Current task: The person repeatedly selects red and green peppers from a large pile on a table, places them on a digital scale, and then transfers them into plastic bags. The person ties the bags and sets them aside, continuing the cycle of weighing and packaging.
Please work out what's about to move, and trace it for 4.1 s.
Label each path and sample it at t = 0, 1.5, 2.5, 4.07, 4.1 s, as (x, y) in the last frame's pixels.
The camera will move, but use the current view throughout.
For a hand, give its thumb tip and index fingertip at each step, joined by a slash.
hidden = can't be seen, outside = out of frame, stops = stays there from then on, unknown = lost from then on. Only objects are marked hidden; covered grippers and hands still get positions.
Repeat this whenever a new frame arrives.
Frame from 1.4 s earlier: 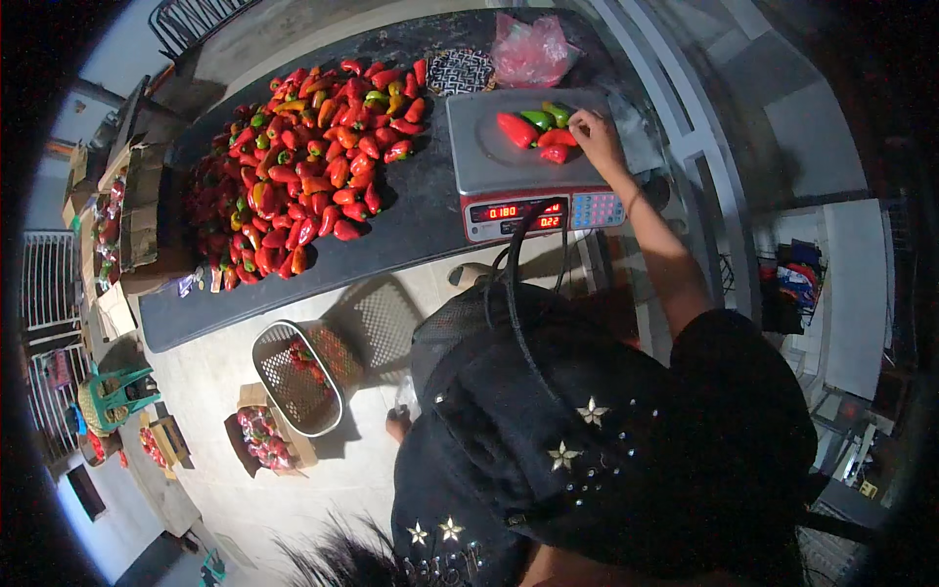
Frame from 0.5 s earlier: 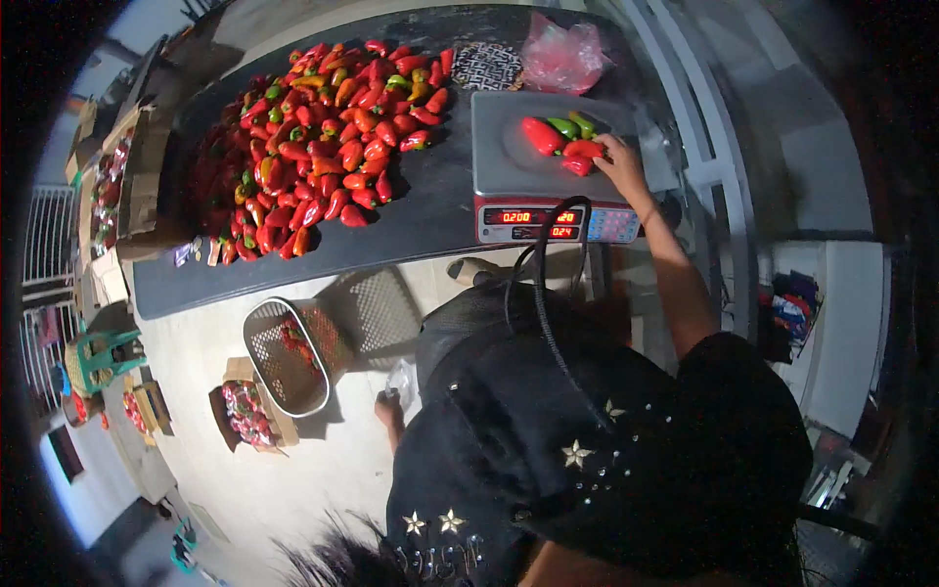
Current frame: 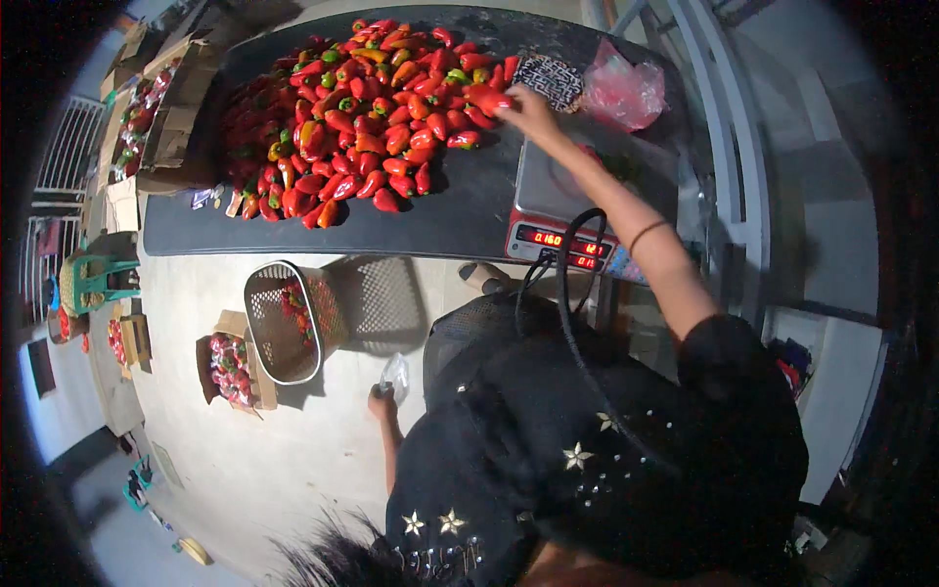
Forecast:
clear plastic bag: (395, 376) (373, 360) (406, 232) (414, 232) (415, 231)
wide red pepper: (588, 165) (588, 165) (588, 165) (571, 155) (570, 155)
long orange-red pepper: hidden (620, 174) (638, 200) stops
left hand: (390, 385)/(386, 384) (369, 367)/(367, 363) (393, 248)/(386, 240) (391, 249)/(384, 229) (391, 244)/(385, 227)
right hand: (492, 109)/(501, 97) (635, 186)/(623, 176) (658, 172)/(663, 162) (573, 163)/(577, 146) (572, 163)/(576, 146)

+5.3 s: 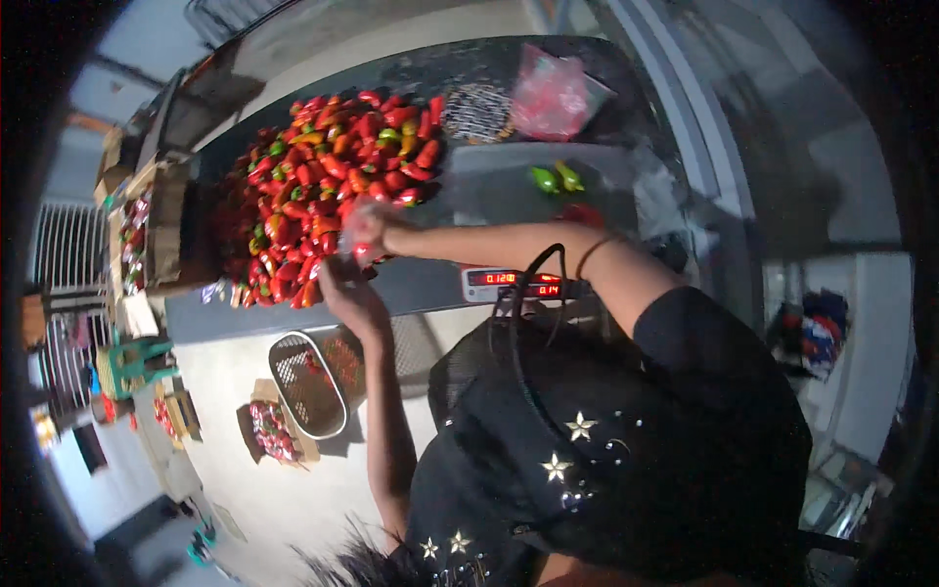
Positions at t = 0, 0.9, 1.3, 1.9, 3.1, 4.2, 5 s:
clear plastic bag: (357, 235) (390, 270) (387, 251) (378, 243) (425, 209) (356, 267) (353, 239)
wide red pepper: (357, 230) (389, 272) hidden hidden (416, 238) hidden hidden
green pepper: (544, 179) (449, 176) hidden hidden (433, 209) hidden (375, 236)
yellow-green pepper: (568, 176) (469, 200) hidden hidden hidden hidden (345, 295)
small red pepper: (559, 220) (559, 220) hidden hidden (501, 185) hidden hidden
long orange-red pepper: (582, 216) hidden hidden hidden (515, 179) (392, 263) (381, 215)
left hand: (346, 262)/(340, 258) (350, 257)/(349, 250) (413, 243)/(409, 240) (373, 250)/(360, 232) (382, 191)/(377, 178) (326, 250)/(317, 242) (300, 210)/(312, 208)
right hand: (348, 235)/(350, 232) (461, 187)/(442, 180) (403, 222)/(396, 251) (373, 242)/(370, 248) (506, 194)/(504, 174) (373, 242)/(363, 229) (391, 176)/(373, 188)

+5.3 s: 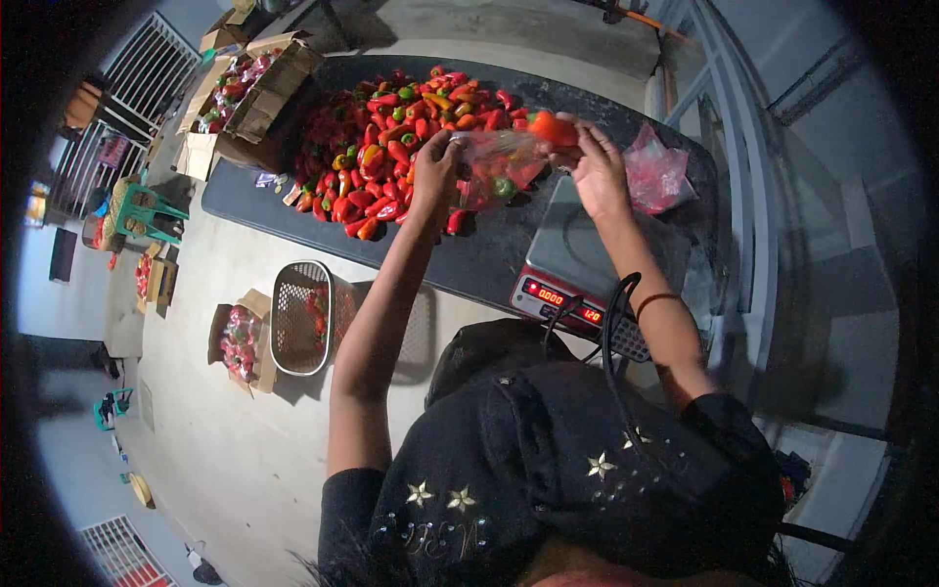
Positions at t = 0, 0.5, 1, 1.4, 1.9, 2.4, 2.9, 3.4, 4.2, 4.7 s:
clear plastic bag: (496, 166) (495, 177) (498, 179) (501, 185) (440, 194) (480, 218) (464, 199) (415, 201) (396, 222) (435, 187)
green pepper: (503, 188) (507, 193) (508, 202) (492, 201) (470, 201) (486, 213) hidden hidden hidden hidden
yellow-green pepper: hidden hidden hidden hidden (422, 219) (475, 278) (430, 259) hidden hidden hidden
long orange-red pepper: (552, 129) (511, 163) (520, 165) (488, 189) (447, 222) (491, 249) (461, 249) hidden hidden hidden
left hand: (460, 138)/(464, 134) (476, 138)/(475, 139) (480, 141)/(482, 141) (491, 147)/(492, 145) (395, 168)/(397, 162) (477, 189)/(481, 168) (341, 91)/(351, 59) (431, 183)/(432, 169) (421, 242)/(412, 224) (430, 238)/(413, 212)
right hand: (588, 129)/(566, 119) (523, 165)/(512, 157) (527, 177)/(516, 152) (497, 162)/(486, 165) (476, 195)/(476, 182) (462, 137)/(462, 122) (458, 205)/(446, 213) (387, 182)/(364, 166) (360, 137)/(362, 157) (396, 218)/(371, 202)

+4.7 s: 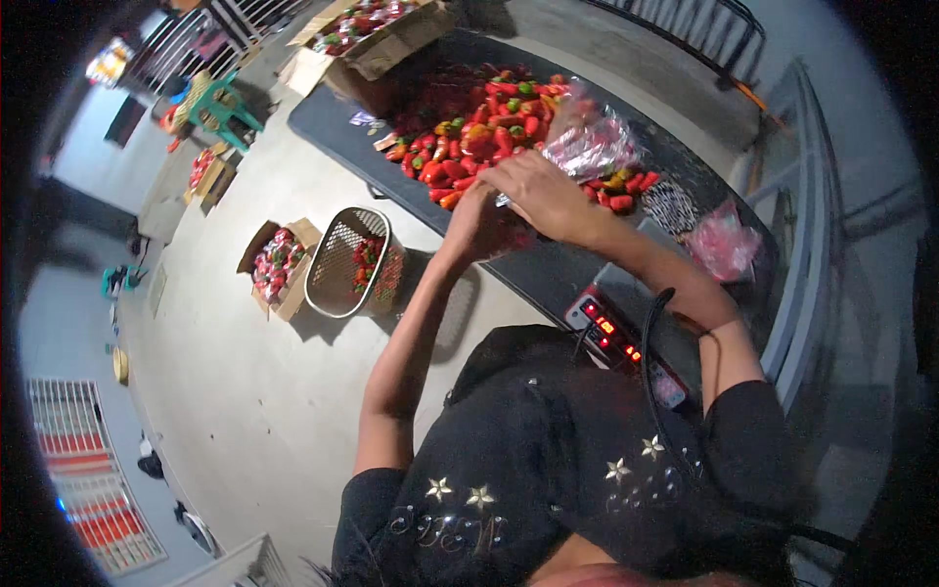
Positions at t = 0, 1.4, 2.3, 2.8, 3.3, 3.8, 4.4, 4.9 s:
clear plastic bag: (550, 183) (670, 242) (605, 193) (655, 159) (676, 188) (683, 212) (642, 225) (635, 150)
green pepper: hidden (703, 223) (669, 196) (650, 182) hidden hidden (659, 226) (659, 170)
yellow-green pepper: hidden (615, 255) hidden hidden (692, 188) (713, 223) hidden hidden
left hand: (526, 228)/(519, 198) (682, 186)/(674, 188) (594, 181)/(594, 168) (631, 119)/(632, 106) (656, 147)/(651, 134) (656, 164)/(657, 152) (635, 188)/(631, 175) (609, 130)/(601, 128)
right hand: (506, 197)/(490, 174) (641, 226)/(640, 202) (657, 190)/(656, 193) (626, 182)/(600, 181) (626, 183)/(603, 171) (679, 170)/(656, 158) (663, 169)/(655, 173) (612, 166)/(598, 172)

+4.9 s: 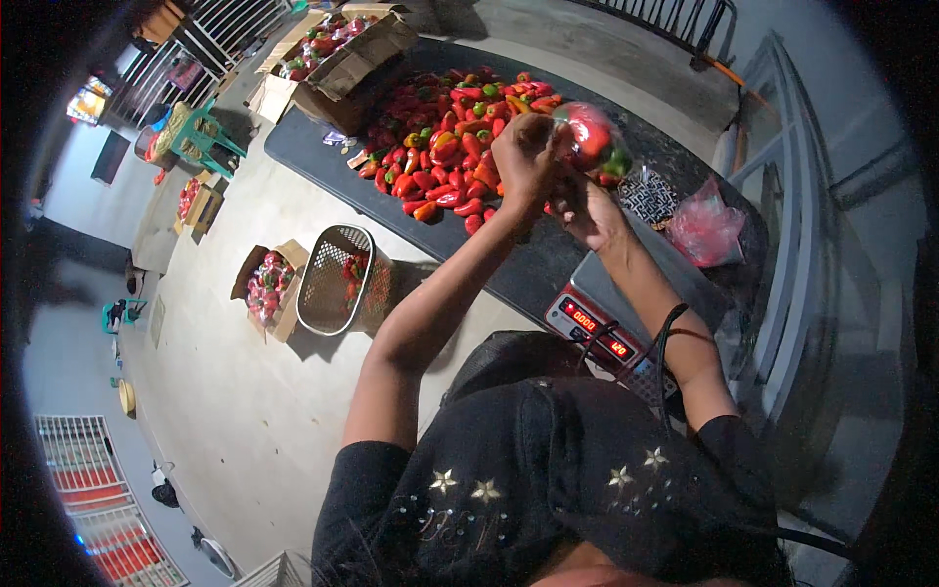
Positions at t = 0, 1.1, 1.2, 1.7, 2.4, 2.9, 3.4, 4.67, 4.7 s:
clear plastic bag: (588, 142) (604, 146) (597, 137) (582, 180) (567, 172) (574, 177) (546, 197) (469, 222) (469, 220)
green pepper: (616, 160) (596, 129) (588, 127) hidden hidden hidden hidden hidden hidden
left hand: (559, 125)/(552, 125) (567, 126)/(567, 122) (553, 131)/(550, 122) (574, 163)/(568, 152) (558, 164)/(557, 140) (570, 183)/(569, 147) (535, 180)/(525, 168) (460, 194)/(450, 175) (460, 188)/(451, 171)
right hand: (567, 162)/(553, 170) (571, 159)/(549, 150) (575, 160)/(557, 159) (588, 142)/(593, 145) (574, 129)/(573, 124) (579, 151)/(576, 139) (550, 175)/(548, 168) (485, 192)/(474, 175) (486, 190)/(475, 172)

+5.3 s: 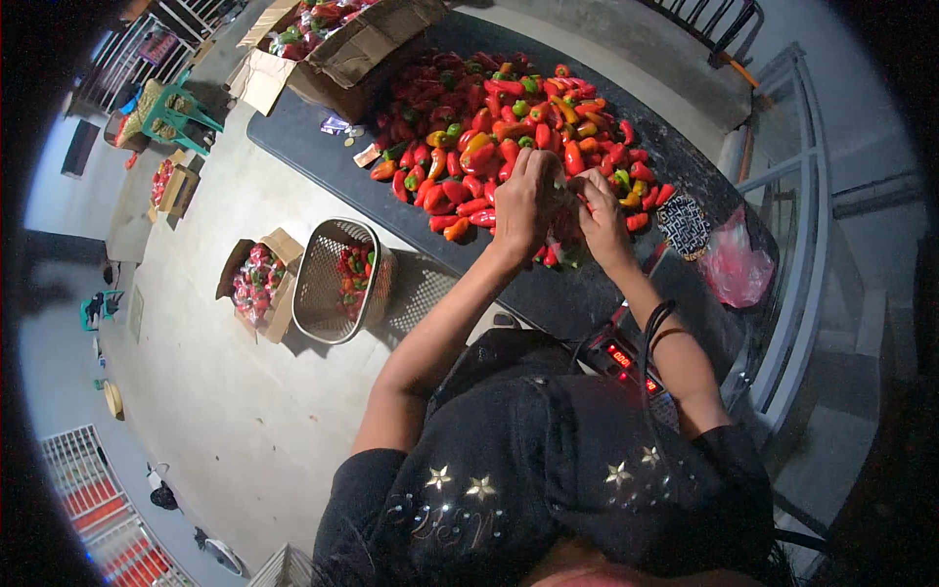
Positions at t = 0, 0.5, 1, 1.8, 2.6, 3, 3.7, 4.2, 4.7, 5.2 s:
clear plastic bag: (565, 225) (539, 186) (434, 44) (299, 39) hidden hidden hidden hidden hidden hidden
folded orange banknote: (367, 154) (367, 154) (367, 154) (367, 154) (349, 134) stops
left hand: (556, 183)/(552, 164) (533, 154)/(526, 143) (402, 27)/(400, 9) (316, 73)/(315, 67) (358, 155)/(352, 137) (376, 173)/(375, 161) (589, 232)/(607, 215) (599, 252)/(612, 234) (596, 255)/(606, 240) (598, 234)/(600, 213)
right hand: (581, 206)/(574, 185) (562, 174)/(553, 155) (582, 150)/(576, 143) (606, 228)/(600, 223) (586, 391)/(586, 385) (620, 425)/(614, 425) (681, 343)/(677, 309) (637, 186)/(646, 160) (616, 195)/(625, 176) (608, 194)/(615, 175)

